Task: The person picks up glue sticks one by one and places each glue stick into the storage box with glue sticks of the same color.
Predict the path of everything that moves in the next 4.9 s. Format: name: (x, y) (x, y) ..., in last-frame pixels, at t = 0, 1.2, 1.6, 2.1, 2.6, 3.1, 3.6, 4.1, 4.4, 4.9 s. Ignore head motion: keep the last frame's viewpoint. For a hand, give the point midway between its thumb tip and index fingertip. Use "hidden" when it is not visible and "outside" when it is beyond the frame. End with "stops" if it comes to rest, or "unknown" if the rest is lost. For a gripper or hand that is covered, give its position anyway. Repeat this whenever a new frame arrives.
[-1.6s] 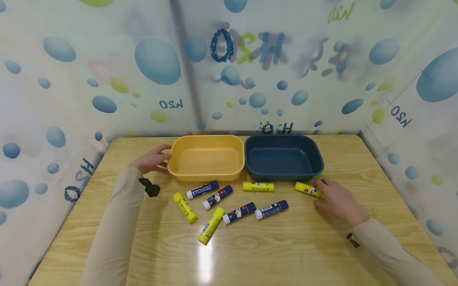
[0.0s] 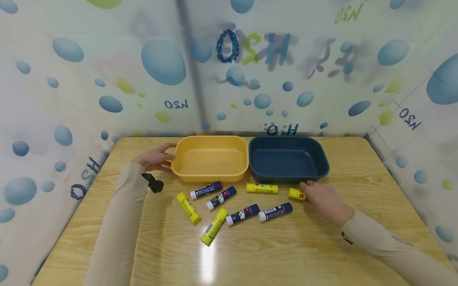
yellow glue stick: (299, 195) (293, 168) (296, 158) (295, 154) (299, 153) (301, 157) (303, 160) stops
right hand: (301, 198) (295, 174) (297, 165) (293, 157) (294, 154) (297, 157) (298, 159) (299, 157) (298, 153) (283, 153)

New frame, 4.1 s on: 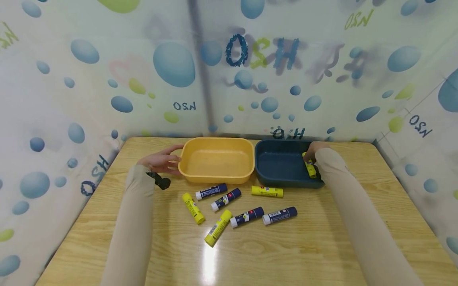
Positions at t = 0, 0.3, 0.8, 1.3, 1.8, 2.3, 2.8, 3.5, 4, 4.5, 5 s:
yellow glue stick: (267, 191) (267, 191) (267, 191) (267, 191) (267, 191) (267, 191) (255, 191) (255, 193) (282, 192) (282, 193) (259, 195)
right hand: (305, 161) (304, 157) (289, 156) (271, 165) (259, 184) (256, 200) (255, 196) (252, 195) (253, 193) (253, 193) (259, 196)

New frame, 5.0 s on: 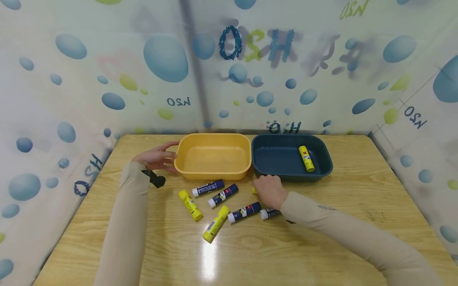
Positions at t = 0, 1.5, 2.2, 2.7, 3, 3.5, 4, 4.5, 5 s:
yellow glue stick: (255, 191) (266, 172) (280, 156) (288, 148) (296, 151) (298, 154) (298, 159) stops
right hand: (256, 192) (262, 177) (275, 160) (285, 153) (288, 151) (289, 151) (290, 151) (290, 149) (285, 148)

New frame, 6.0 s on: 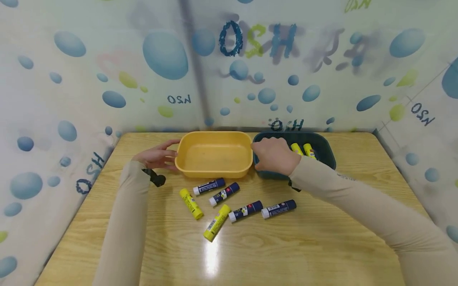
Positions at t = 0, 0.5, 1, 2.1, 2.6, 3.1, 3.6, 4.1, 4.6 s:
yellow glue stick: (218, 222) (218, 222) (218, 222) (214, 234) (216, 236) (222, 230) (234, 214) (246, 198) (263, 182)
right hand: (252, 163) (237, 182) (222, 213) (205, 230) (209, 230) (214, 222) (229, 206) (242, 193) (257, 180)

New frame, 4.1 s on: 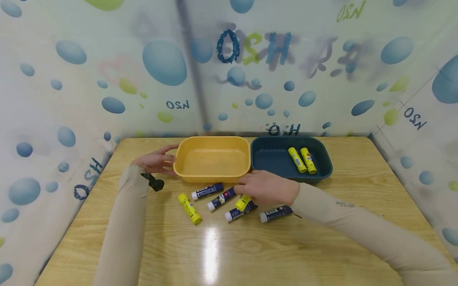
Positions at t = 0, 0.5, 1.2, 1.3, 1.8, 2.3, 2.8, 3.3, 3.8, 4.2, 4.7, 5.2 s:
yellow glue stick: (244, 202) (260, 185) (269, 173) (270, 172) (270, 164) (268, 167) (263, 163) stops
right hand: (241, 197) (255, 184) (266, 170) (267, 169) (267, 164) (261, 168) (258, 165) (259, 163) (248, 165) (237, 181) (224, 199) (210, 207)

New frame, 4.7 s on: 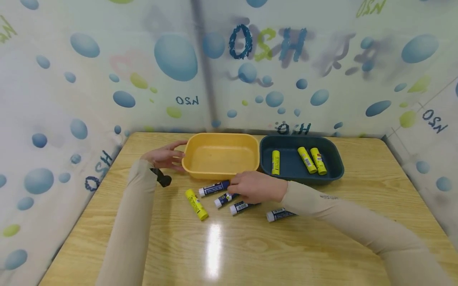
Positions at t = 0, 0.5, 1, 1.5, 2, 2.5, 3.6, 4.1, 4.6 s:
yellow glue stick: (197, 205) (197, 205) (197, 205) (197, 205) (187, 196) (184, 203) (210, 195) (246, 173) (274, 161)
right hand: (231, 196) (217, 204) (202, 204) (195, 202) (188, 210) (188, 209) (213, 202) (245, 181) (273, 166)

